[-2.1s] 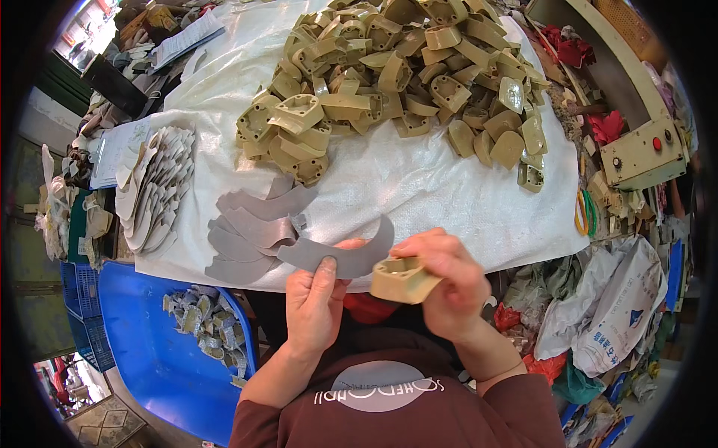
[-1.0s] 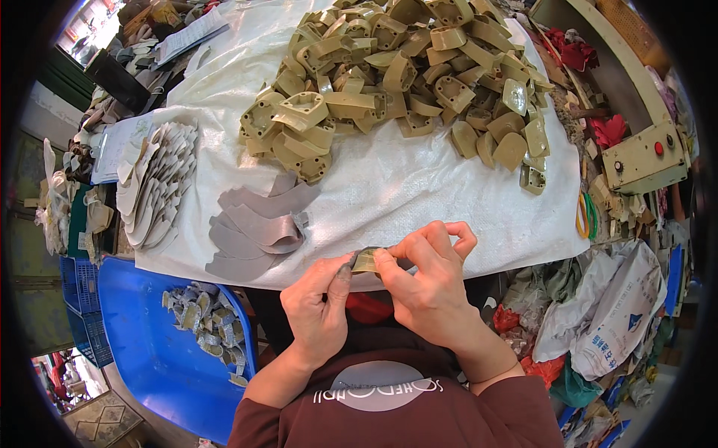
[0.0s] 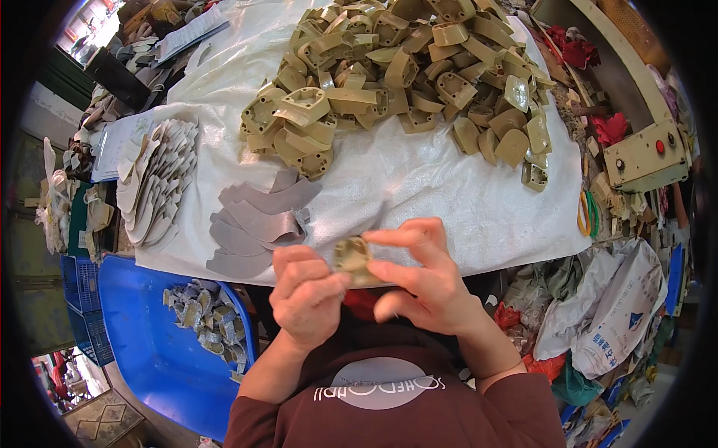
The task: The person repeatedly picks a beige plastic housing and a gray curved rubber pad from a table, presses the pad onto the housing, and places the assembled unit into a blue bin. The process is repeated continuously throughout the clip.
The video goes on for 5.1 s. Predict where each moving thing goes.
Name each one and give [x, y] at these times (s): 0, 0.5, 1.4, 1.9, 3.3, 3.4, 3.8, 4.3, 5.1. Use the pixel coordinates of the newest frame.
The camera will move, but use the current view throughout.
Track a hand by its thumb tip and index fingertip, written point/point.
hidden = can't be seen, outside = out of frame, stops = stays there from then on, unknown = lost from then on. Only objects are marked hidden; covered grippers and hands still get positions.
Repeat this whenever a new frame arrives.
beige plastic housing: [355, 261] [377, 282] [389, 278] [380, 273] [375, 293] [368, 284] [364, 273] [373, 275] [377, 273]
gray curved pad: [350, 241] [392, 264] [393, 283] [376, 275] [365, 280] [359, 268] [347, 255] [376, 253] [379, 248]
left hand: [351, 275]/[347, 277] [371, 297]/[369, 298] [376, 286]/[373, 284] [385, 282]/[374, 272] [353, 285]/[350, 228] [347, 277]/[339, 224] [320, 280]/[332, 220] [379, 298]/[363, 253] [385, 277]/[361, 263]
right hand: [372, 301]/[378, 270] [427, 259]/[406, 258] [389, 262]/[379, 241] [383, 274]/[391, 261] [371, 283]/[353, 270] [374, 285]/[351, 262] [379, 280]/[362, 236] [393, 265]/[383, 248] [394, 245]/[377, 235]

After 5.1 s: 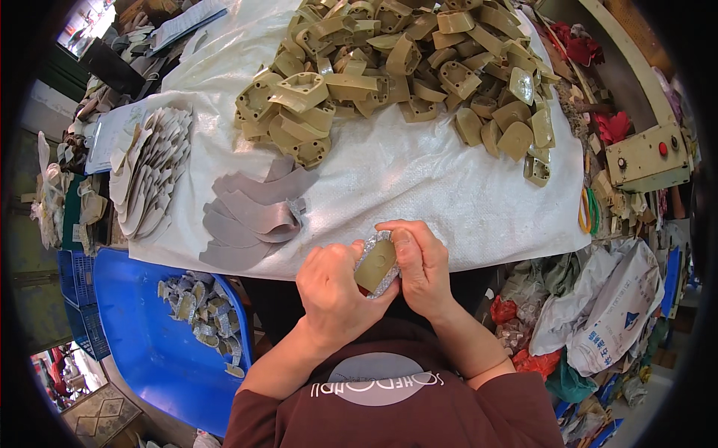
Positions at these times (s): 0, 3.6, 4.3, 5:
gray curved pad: [266, 216] [266, 216] [311, 190] [341, 232]
right hand: [394, 237]/[377, 226] [572, 254]/[613, 197] [345, 168]/[340, 158] [391, 244]/[388, 224]

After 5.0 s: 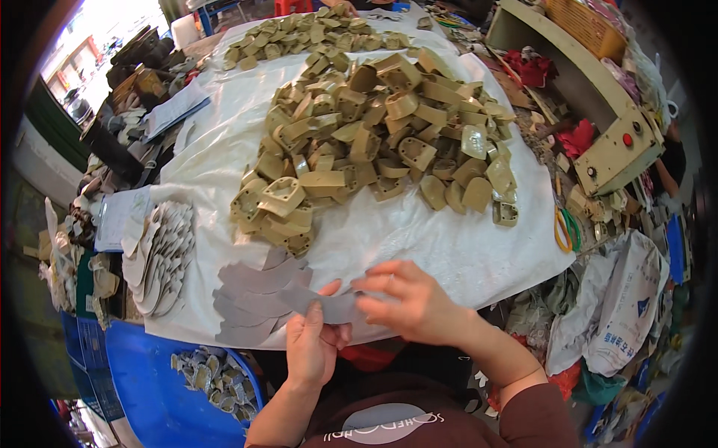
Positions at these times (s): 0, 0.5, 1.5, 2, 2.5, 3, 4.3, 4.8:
beige plastic housing: hidden hidden [413, 194] [429, 261] [412, 310] [376, 333] [365, 308] [375, 334]
gray curved pad: [331, 307] [301, 312] [289, 293] [292, 302] [337, 305] [343, 319] [355, 306] [366, 334]
left hand: [311, 298]/[335, 283] [289, 312]/[309, 288] [303, 298]/[305, 274] [278, 308]/[288, 281] [327, 305]/[345, 286] [343, 325]/[363, 302] [350, 327]/[351, 310] [377, 338]/[367, 332]
right hand: [373, 312]/[366, 298] [267, 247]/[230, 222] [419, 215]/[412, 203] [417, 271]/[420, 242] [414, 317]/[425, 289] [377, 330]/[387, 322] [385, 320]/[370, 304] [379, 346]/[368, 332]

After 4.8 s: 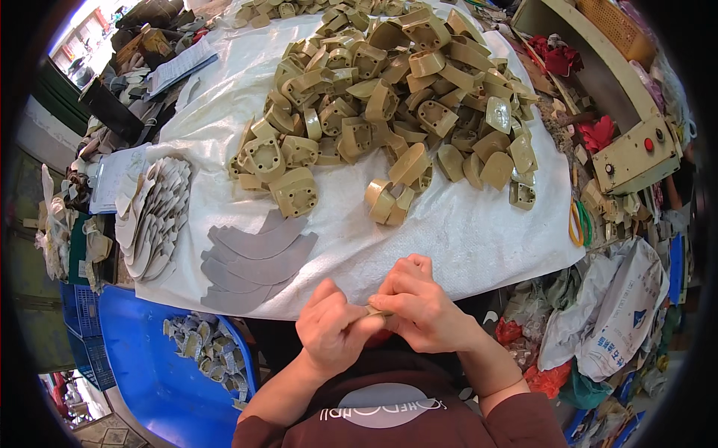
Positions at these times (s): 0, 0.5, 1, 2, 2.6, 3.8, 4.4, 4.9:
beige plastic housing: [378, 310] [355, 307] [372, 329] [378, 314] [369, 302] [381, 308] [373, 313] [383, 330]
gray curved pad: [370, 310] [376, 276] [392, 299] [384, 298] [374, 294] [376, 311] [363, 295] [368, 319]
left hand: [380, 314]/[370, 308] [359, 325]/[353, 326] [380, 343]/[362, 341] [369, 328]/[370, 326] [363, 312]/[358, 312] [382, 308]/[374, 303] [357, 313]/[360, 261] [356, 328]/[359, 264]
right hand: [381, 324]/[371, 307] [391, 307]/[401, 260] [403, 281]/[401, 271] [409, 301]/[390, 298] [399, 305]/[381, 290] [385, 321]/[385, 295] [378, 334]/[386, 275] [371, 306]/[359, 302]

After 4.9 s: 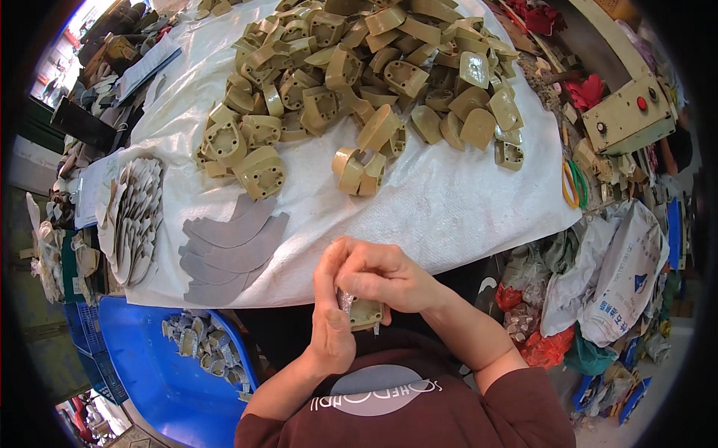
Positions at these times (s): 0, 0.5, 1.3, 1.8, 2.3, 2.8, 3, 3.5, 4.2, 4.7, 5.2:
beige plastic housing: [365, 310] [341, 293] [350, 292] [352, 289] [348, 282] [187, 348] hidden hidden hidden hidden hidden
gray curved pad: [347, 300] [330, 279] [348, 274] [353, 263] [348, 257] [186, 335] hidden hidden hidden hidden hidden
beige plastic housing: [371, 176] [371, 176] [371, 176] [371, 176] [371, 176] [371, 176] [371, 176] [377, 182] [384, 189] [398, 205] [342, 293]
gray curved pad: [232, 231] [232, 231] [232, 231] [232, 231] [232, 231] [232, 231] [232, 231] [254, 199] [331, 217] [277, 220] [314, 275]
left hand: [332, 311]/[334, 241] [326, 288]/[308, 241] [345, 308]/[336, 267] [364, 295]/[332, 280] [358, 286]/[326, 274] [197, 352]/[174, 350] [208, 328]/[189, 316] [265, 286]/[252, 257] [332, 214]/[351, 176] [275, 220]/[306, 200] [306, 276]/[333, 252]
right hand: [350, 285]/[337, 282] [356, 297]/[330, 257] [362, 260]/[355, 266] [366, 260]/[350, 260] [355, 269]/[341, 248] [288, 256]/[274, 243] [273, 236]/[262, 228] [306, 228]/[298, 219] [370, 204]/[376, 162] [396, 224]/[407, 187] [350, 288]/[355, 281]

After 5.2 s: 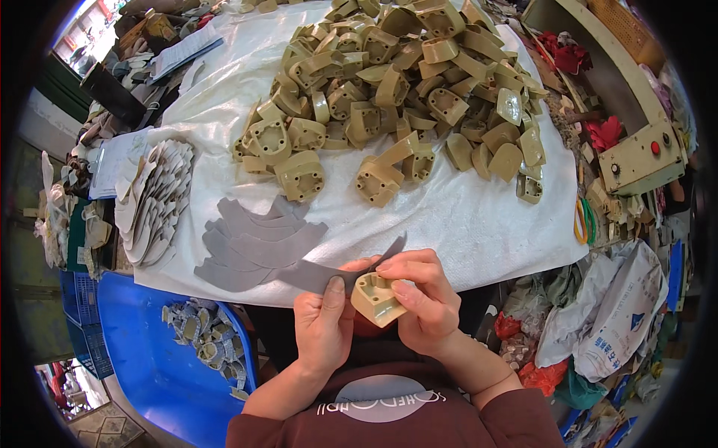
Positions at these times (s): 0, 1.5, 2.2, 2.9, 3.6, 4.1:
beige plastic housing: [378, 299] [381, 288] [335, 278] [373, 291] [382, 292] [376, 282]
gray curved pad: [346, 280] [366, 292] [353, 246] [370, 278] [380, 280] [364, 285]
left hand: [337, 281]/[364, 261] [367, 294]/[364, 285] [340, 295]/[332, 299] [372, 309]/[374, 307] [377, 306]/[368, 309] [373, 290]/[363, 281]
right hand: [378, 296]/[391, 289] [374, 305]/[374, 288] [378, 312]/[387, 285] [404, 288]/[383, 283] [381, 291]/[376, 257] [382, 285]/[383, 271]

